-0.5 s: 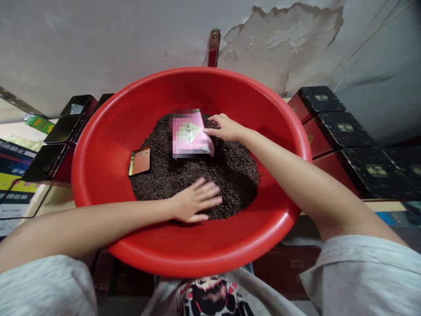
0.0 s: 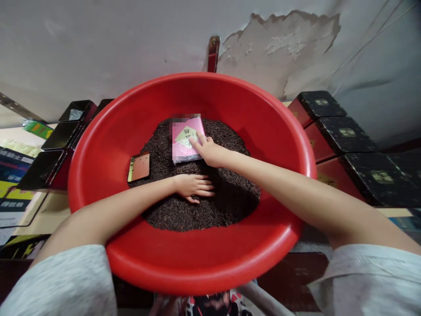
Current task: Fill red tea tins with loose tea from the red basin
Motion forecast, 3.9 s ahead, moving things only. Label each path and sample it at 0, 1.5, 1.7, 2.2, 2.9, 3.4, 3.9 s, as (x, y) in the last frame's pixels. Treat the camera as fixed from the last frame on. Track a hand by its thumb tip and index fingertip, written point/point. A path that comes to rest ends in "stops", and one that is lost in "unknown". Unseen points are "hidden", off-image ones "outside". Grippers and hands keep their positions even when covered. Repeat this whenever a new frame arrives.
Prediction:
left hand: (199, 201)/(213, 194) (169, 151)/(167, 152) (173, 164)/(172, 164) (199, 228)/(216, 227) (204, 181)/(211, 184) (197, 219)/(203, 209) (199, 172)/(202, 177)

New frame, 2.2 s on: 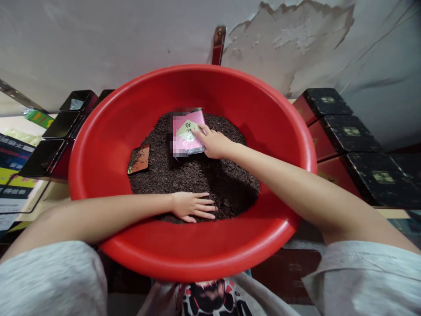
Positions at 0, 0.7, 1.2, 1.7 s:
left hand: (197, 221)/(214, 220) (204, 175)/(210, 178) (195, 212)/(202, 203) (199, 166)/(202, 171)

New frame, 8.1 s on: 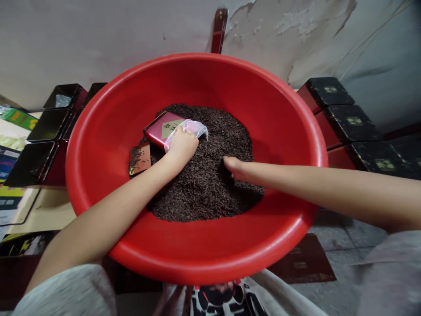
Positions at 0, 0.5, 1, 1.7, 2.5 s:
red tea tin: (170, 132) (171, 125) (172, 117) (202, 128) (200, 133)
translucent plastic liner bag: (188, 130) (180, 118) (171, 104) (202, 124) (199, 125)
right hand: (224, 156)/(219, 161) (200, 139)/(198, 141) (217, 101)/(206, 112) (211, 117)/(203, 115) (192, 128)/(192, 129)

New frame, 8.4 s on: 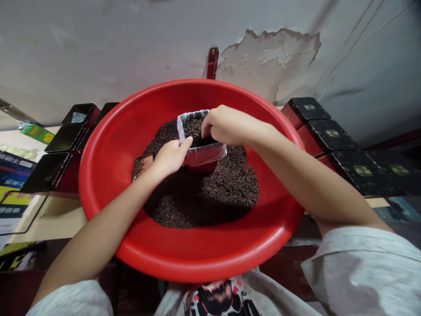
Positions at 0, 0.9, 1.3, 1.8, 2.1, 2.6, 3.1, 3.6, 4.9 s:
translucent plastic liner bag: (201, 139) (206, 134) (206, 133) (200, 127) (198, 124) (198, 124) (205, 143) (213, 149) (198, 129)
left hand: (192, 137)/(187, 158) (183, 130)/(193, 150) (192, 137)/(191, 143) (179, 135)/(173, 129) (185, 131)/(185, 126) (202, 144)/(197, 145) (245, 187)/(216, 183) (242, 200)/(217, 194) (186, 125)/(170, 131)

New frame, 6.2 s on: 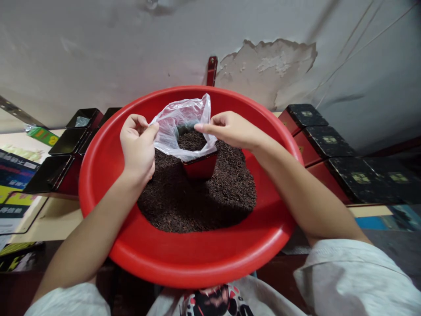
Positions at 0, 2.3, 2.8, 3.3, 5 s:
translucent plastic liner bag: (184, 128) (187, 127) (194, 133) stops
left hand: (158, 126)/(145, 128) (203, 150)/(187, 128) (195, 140)/(193, 138) (199, 130)/(201, 130) (207, 161)/(204, 138)
right hand: (195, 132)/(212, 134) (197, 122)/(192, 125) (201, 126)/(193, 129) (196, 132)/(205, 139) (200, 125)/(195, 125)

